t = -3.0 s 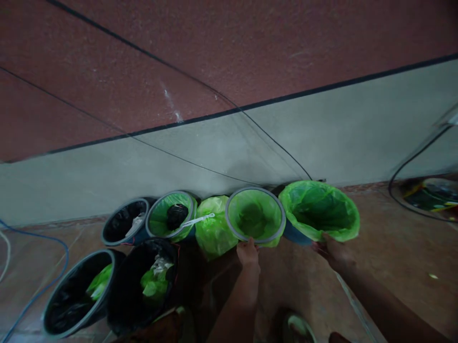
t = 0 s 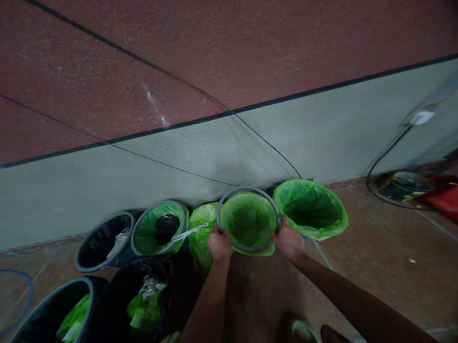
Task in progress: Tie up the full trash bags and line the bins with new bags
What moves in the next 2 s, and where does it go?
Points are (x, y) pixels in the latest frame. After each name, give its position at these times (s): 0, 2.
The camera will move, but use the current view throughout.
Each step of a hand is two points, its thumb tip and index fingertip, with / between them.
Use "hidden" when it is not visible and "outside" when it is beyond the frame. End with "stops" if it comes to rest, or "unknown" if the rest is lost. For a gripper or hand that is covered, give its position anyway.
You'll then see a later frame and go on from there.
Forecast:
grey plastic bin ring: (248, 219) (308, 205)
left hand: (221, 232)/(223, 232) (291, 216)/(275, 204)
right hand: (273, 231)/(282, 217) (333, 209)/(339, 203)

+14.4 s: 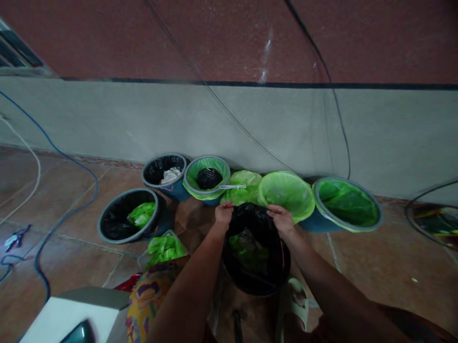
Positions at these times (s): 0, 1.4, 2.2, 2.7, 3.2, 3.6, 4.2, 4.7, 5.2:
black drawstring trash bag: (254, 245) (257, 249) (257, 251) (256, 252) (259, 258) (258, 260) (255, 263) (257, 261) (254, 265)
left hand: (233, 210)/(233, 204) (222, 242)/(218, 240) (223, 221)/(216, 214) (225, 214)/(228, 218) (241, 213)/(244, 210) (271, 231)/(279, 229) (260, 215)/(269, 205) (259, 242)/(262, 248) (261, 244)/(262, 249)
right hand: (266, 210)/(268, 208) (287, 261)/(288, 266) (287, 276)/(287, 283) (281, 281)/(284, 292) (286, 258)/(286, 263) (272, 248)/(270, 250) (251, 239)/(248, 249) (270, 236)/(267, 236) (263, 255)/(259, 263)

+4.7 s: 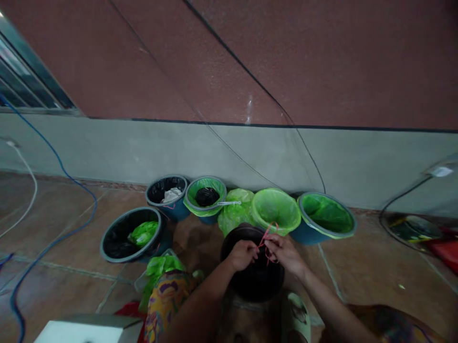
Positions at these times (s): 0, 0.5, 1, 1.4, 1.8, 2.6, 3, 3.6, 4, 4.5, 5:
left hand: (256, 250)/(259, 255) (258, 252)/(259, 256) (259, 249)/(259, 258) (255, 246)/(256, 255) (258, 253)/(258, 252) (258, 259)/(261, 254) (253, 256)/(255, 258) (251, 256)/(252, 265) (251, 245)/(250, 252) (254, 249)/(255, 247) (255, 257)/(260, 256)
right hand: (265, 242)/(263, 244) (260, 259)/(257, 267) (248, 234)/(248, 233) (266, 256)/(265, 263) (255, 273)/(257, 287) (258, 258)/(255, 257) (261, 250)/(256, 253) (271, 247)/(265, 246) (263, 242)/(261, 238) (253, 241)/(252, 237) (247, 235)/(247, 233)

